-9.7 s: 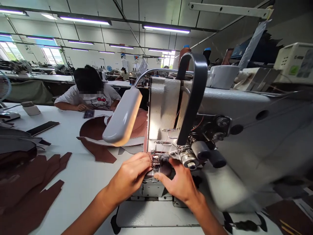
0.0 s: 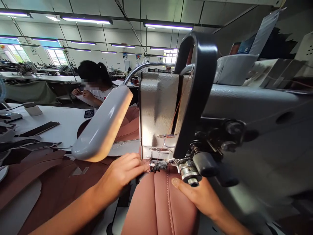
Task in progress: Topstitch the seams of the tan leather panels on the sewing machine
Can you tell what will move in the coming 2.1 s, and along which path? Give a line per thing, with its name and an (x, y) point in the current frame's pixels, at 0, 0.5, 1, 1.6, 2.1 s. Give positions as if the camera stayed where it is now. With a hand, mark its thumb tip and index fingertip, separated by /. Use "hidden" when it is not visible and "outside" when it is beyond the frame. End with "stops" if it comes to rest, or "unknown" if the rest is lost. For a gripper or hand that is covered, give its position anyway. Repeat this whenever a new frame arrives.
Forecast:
left hand: (141, 169)/(150, 169) (137, 183)/(149, 170) (139, 188)/(149, 184) (139, 188)/(149, 183) (138, 186)/(150, 181)
right hand: (175, 178)/(175, 175) (174, 175)/(177, 185) (173, 176)/(170, 176) (174, 175)/(174, 171) (177, 174)/(176, 164)

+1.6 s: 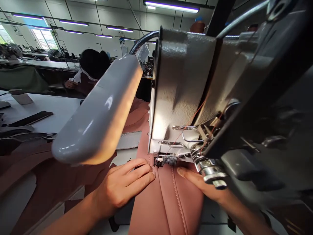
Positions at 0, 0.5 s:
right hand: (179, 169)/(177, 164) (182, 167)/(179, 157)

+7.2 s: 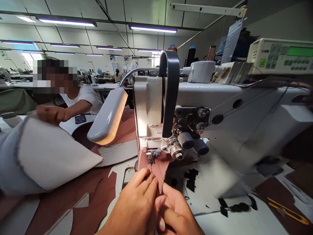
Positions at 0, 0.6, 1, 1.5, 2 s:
tan leather panel: (154, 164) (149, 165) (150, 163) (150, 165) (148, 157)
left hand: (158, 195)/(160, 199) (145, 186)/(154, 182) (140, 186)/(151, 183) (144, 183)/(151, 176) (140, 172)/(150, 165)
right hand: (160, 194)/(151, 196) (164, 184)/(163, 172) (161, 175)/(154, 179) (161, 172)/(155, 173) (164, 159)/(161, 156)

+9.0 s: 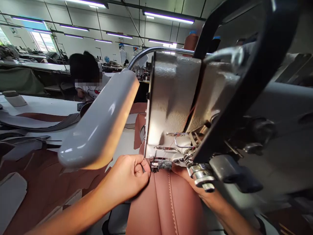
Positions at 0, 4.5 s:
tan leather panel: (165, 204) (176, 221)
left hand: (146, 173)/(140, 179) (166, 232)/outside

